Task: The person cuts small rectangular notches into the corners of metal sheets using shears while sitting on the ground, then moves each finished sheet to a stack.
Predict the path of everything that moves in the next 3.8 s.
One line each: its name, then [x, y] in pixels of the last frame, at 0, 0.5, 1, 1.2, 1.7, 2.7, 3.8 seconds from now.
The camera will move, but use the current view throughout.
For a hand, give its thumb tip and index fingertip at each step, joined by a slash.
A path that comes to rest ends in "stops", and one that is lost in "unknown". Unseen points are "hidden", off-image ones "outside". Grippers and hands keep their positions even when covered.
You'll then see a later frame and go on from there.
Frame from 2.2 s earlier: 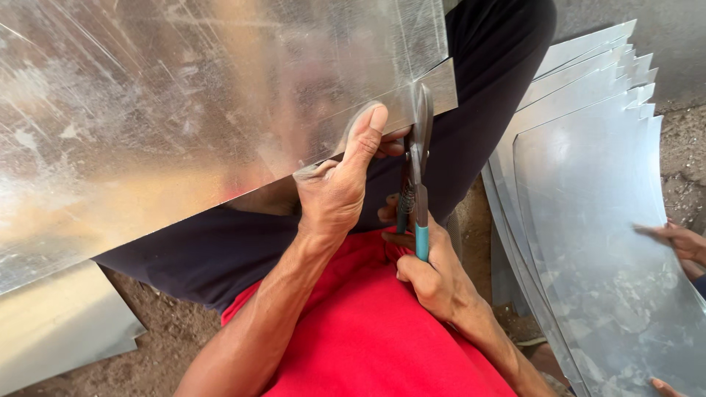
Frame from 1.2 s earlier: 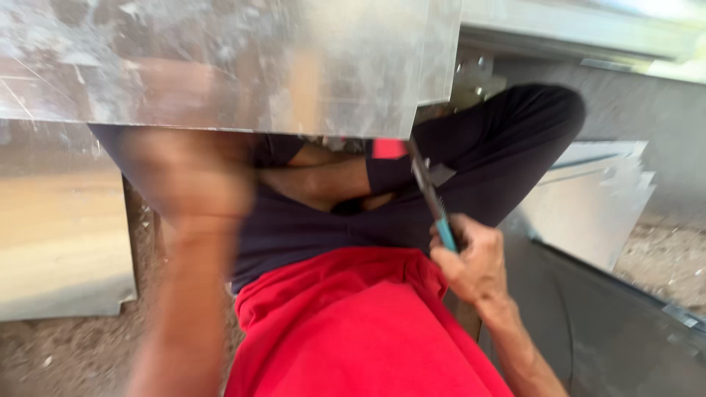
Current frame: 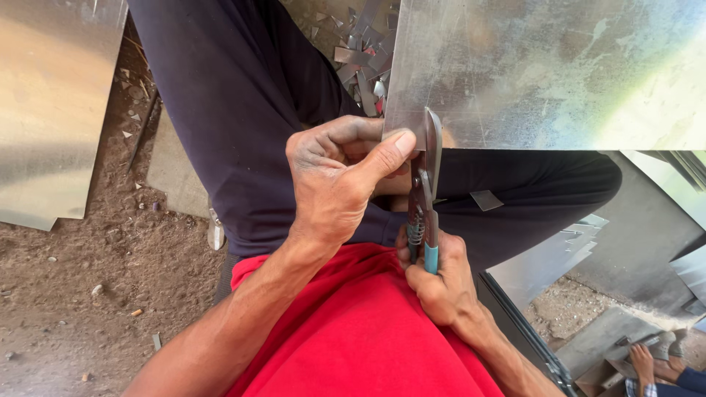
metal shears with teal handles: [424, 193] [452, 231] [537, 242] [542, 239] [539, 240] [488, 224] [316, 225]
galvanized metal sheet: [552, 66] [599, 84] [492, 47] [487, 55] [506, 51] [353, 16] outside
left hand: [404, 137]/[405, 132] [466, 93]/[457, 128] [600, 188]/[594, 175] [594, 189]/[588, 175] [596, 190]/[581, 180] [79, 148]/[111, 136] [209, 42]/outside
right hand: [416, 268]/[405, 251] [462, 298]/[449, 280] [506, 294]/[498, 241] [510, 294]/[507, 243] [536, 284]/[543, 268] [464, 277]/[457, 261] [343, 286]/[338, 275]

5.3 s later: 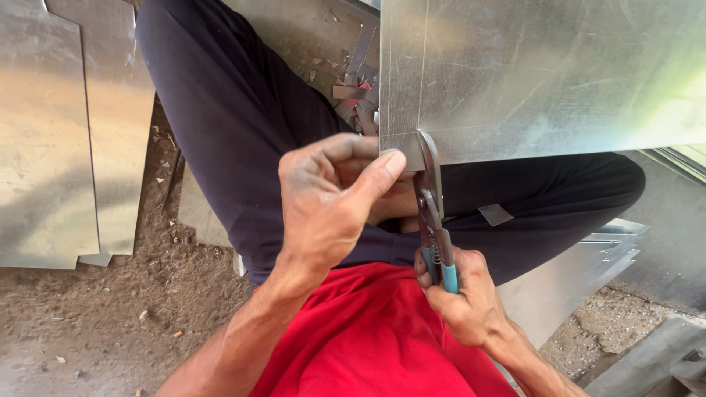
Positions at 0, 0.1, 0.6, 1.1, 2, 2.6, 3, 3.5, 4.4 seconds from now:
metal shears with teal handles: [432, 215] [430, 217] [540, 281] [542, 261] [532, 260] [462, 243] [451, 212] [458, 216] [551, 259]
galvanized metal sheet: [546, 72] [552, 78] [492, 71] [514, 100] [466, 76] [625, 91] [585, 71] [590, 71] [523, 81]
left hand: [397, 155]/[396, 153] [398, 120]/[394, 135] [543, 192]/[538, 194] [585, 208]/[580, 202] [518, 189]/[506, 178] [424, 144]/[430, 130] [431, 139]/[434, 130] [444, 129]/[433, 132] [586, 204]/[582, 193]
right hand: [433, 291]/[425, 277] [431, 289]/[424, 279] [501, 346]/[483, 300] [511, 327]/[499, 279] [518, 311]/[516, 299] [450, 329]/[422, 276] [444, 305]/[421, 238] [447, 284]/[443, 277] [512, 311]/[510, 257]

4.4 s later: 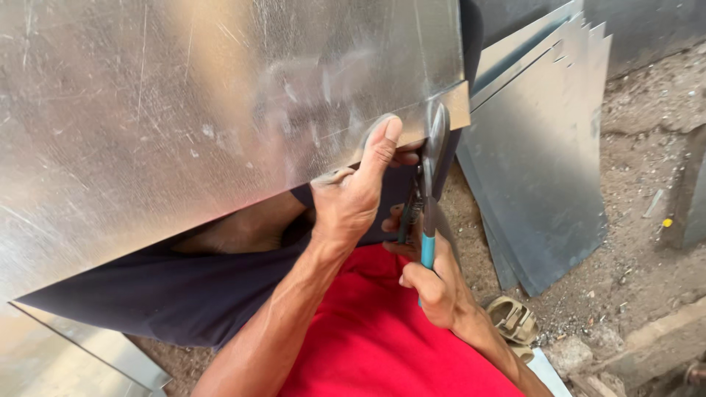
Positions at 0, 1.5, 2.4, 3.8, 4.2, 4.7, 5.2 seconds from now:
metal shears with teal handles: [427, 193] [408, 207] [222, 251] [402, 183] [417, 171] [411, 159] [349, 214]
galvanized metal sheet: [204, 105] [123, 87] [67, 137] [170, 115] [163, 98] [65, 134] [236, 25]
left hand: [393, 136]/[394, 121] outside [84, 267]/[97, 245] [359, 132]/[361, 116] [364, 121]/[358, 109] [312, 132]/[311, 130] [137, 205]/[155, 197]
right hand: [412, 273]/[396, 213] [416, 258]/[406, 250] [289, 313]/[264, 282] [400, 267]/[379, 213] [416, 226]/[416, 215] [430, 224]/[423, 207] [384, 269]/[369, 255]

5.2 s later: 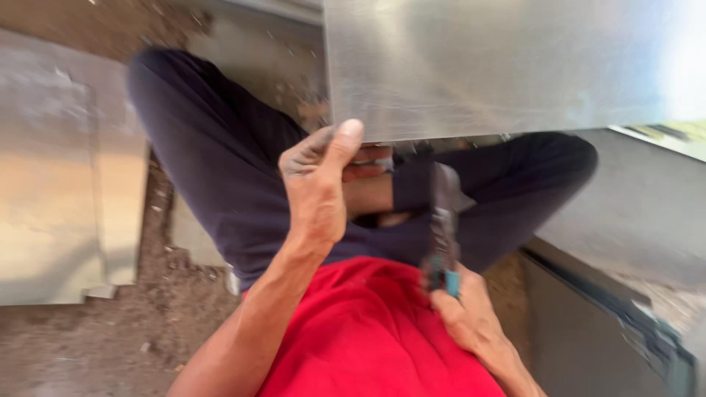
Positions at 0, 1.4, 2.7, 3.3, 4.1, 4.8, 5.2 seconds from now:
metal shears with teal handles: [443, 232] [457, 243] [476, 230] [483, 272] [457, 254] [442, 244] [437, 231]
galvanized metal sheet: [513, 61] [465, 72] [356, 41] outside outside outside outside
left hand: [333, 128]/[338, 131] [423, 112]/[424, 141] [500, 150]/[494, 155] [375, 99]/[382, 111] outside outside [176, 14]/[168, 19]
right hand: [439, 293]/[425, 277] [453, 300]/[433, 273] [473, 271]/[483, 258] [585, 148]/[572, 142] [65, 348]/[76, 342] [437, 294]/[460, 268] [449, 291]/[444, 273]

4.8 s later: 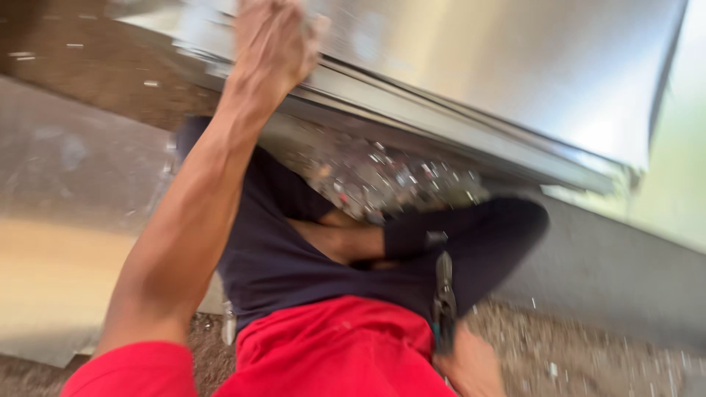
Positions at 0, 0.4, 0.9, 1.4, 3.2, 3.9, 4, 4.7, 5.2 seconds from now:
metal shears with teal handles: [445, 303] [442, 286] [416, 274] [387, 243] [478, 270] [462, 276] [466, 286] [395, 233] [399, 239]
galvanized metal sheet: [485, 55] [493, 69] [476, 100] [448, 118] [384, 137] [357, 111] [352, 110] [467, 142] [463, 143]
left hand: [323, 21]/[289, 37] [290, 96]/[279, 97] [334, 169]/[344, 176] [344, 178]/[348, 175] [486, 223]/[486, 217] [326, 184]/[332, 166] [207, 115]/[227, 99] [369, 169]/[373, 171] [373, 161]/[360, 169]
right hand: [438, 353]/[461, 329] [451, 345]/[447, 328] [418, 328]/[408, 321] [386, 308]/[370, 264] [444, 317]/[440, 294] [454, 326]/[453, 322] [444, 330]/[440, 327] [386, 296]/[372, 256] [395, 290]/[391, 287]

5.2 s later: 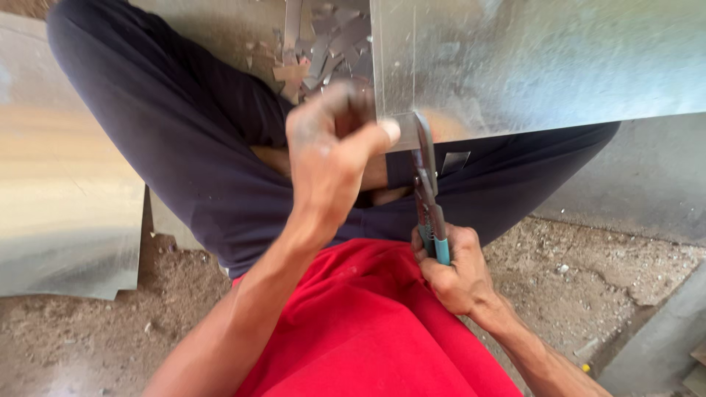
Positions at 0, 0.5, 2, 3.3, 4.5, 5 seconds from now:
metal shears with teal handles: [428, 193] [506, 241] [499, 213] [418, 184] [529, 216] [522, 192]
galvanized metal sheet: [535, 61] [470, 15] [396, 5] [500, 30] [428, 1] [441, 28]
left hand: [395, 115]/[376, 128] [516, 128]/[507, 144] [354, 82]/[345, 73] [359, 132]/[367, 122] [552, 127]/[550, 118] [563, 131]/[557, 118]
right hand: [430, 259]/[423, 256] [485, 302]/[465, 273] [490, 270]/[486, 263] [425, 277]/[395, 217] [487, 269]/[477, 220] [485, 250]/[480, 214]

